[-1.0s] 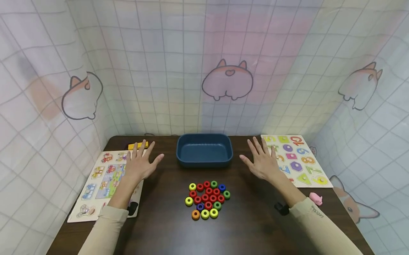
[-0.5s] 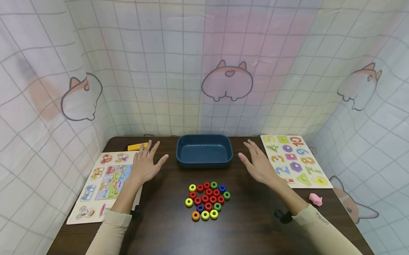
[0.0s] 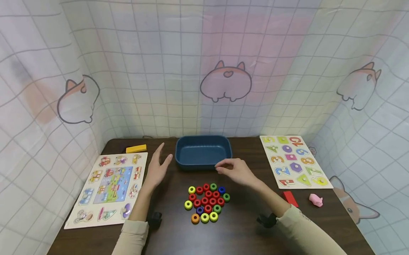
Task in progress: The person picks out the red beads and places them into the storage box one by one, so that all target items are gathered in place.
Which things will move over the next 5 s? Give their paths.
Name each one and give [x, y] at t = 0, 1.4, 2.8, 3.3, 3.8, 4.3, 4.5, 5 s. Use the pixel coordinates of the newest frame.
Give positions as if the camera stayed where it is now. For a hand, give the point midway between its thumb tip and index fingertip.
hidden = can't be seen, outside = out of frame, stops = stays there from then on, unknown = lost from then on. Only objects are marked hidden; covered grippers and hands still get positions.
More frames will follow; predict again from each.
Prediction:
red bead: [206, 187] [203, 178] [183, 154] stops
red bead: [199, 190] [199, 190] [199, 190] [199, 190] [197, 191] [198, 180] [194, 161] [190, 153]
left hand: [169, 148] [175, 153] stops
right hand: [216, 167] [202, 172] [185, 149] [195, 165] [195, 185] [196, 173] [193, 157] [190, 149]

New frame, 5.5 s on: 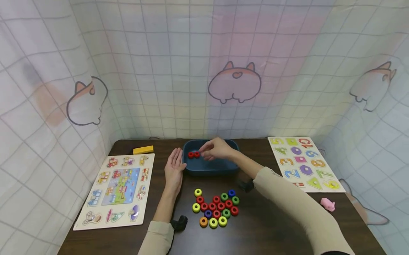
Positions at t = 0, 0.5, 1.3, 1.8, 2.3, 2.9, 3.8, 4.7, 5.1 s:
red bead: [200, 200] [200, 200] [200, 196] [202, 155] stops
red bead: [216, 200] [216, 200] [216, 200] [216, 200] [216, 200] [216, 200] [211, 191] [209, 154] [209, 154]
right hand: [201, 152] [199, 188] [198, 190] [201, 151] [203, 150] [208, 175] [208, 183] [207, 150] [208, 159]

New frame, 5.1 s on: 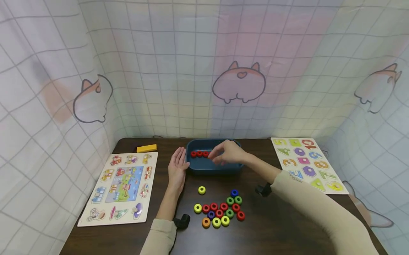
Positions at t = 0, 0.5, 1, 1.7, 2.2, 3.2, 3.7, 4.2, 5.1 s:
red bead: [214, 207] [214, 207] [214, 205] [220, 151] stops
red bead: [224, 207] [224, 207] [224, 207] [224, 207] [224, 207] [226, 212] [222, 210] [199, 163] [194, 161]
right hand: [211, 159] [212, 197] [210, 197] [217, 148] [217, 149] [223, 205] [218, 202] [198, 159] [196, 167]

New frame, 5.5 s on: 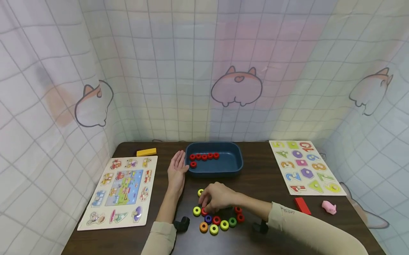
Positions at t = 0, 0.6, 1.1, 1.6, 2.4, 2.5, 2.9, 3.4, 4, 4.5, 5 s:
red bead: [204, 211] [204, 196] [202, 162] [200, 164] stops
red bead: [238, 210] [238, 210] [238, 210] [238, 210] [239, 210] [239, 210] [236, 198] [216, 164] [206, 163] stops
right hand: [202, 203] [202, 188] [201, 157] [202, 159] [234, 205] [234, 207] [231, 193] [213, 160] [205, 159] [218, 175] [241, 218]

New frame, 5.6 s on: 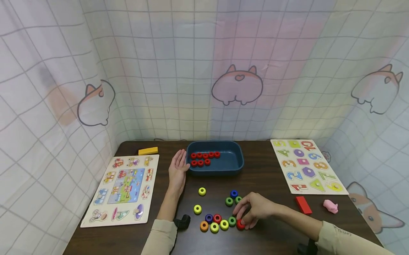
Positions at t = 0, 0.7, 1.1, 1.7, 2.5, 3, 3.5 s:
red bead: [241, 225] [218, 159] [214, 162] stops
red bead: [217, 219] [217, 219] [217, 219] [217, 219] [218, 223] [218, 186] [221, 161]
right hand: [236, 214] [216, 155] [213, 158] [216, 178] [214, 214] [215, 178] [219, 155]

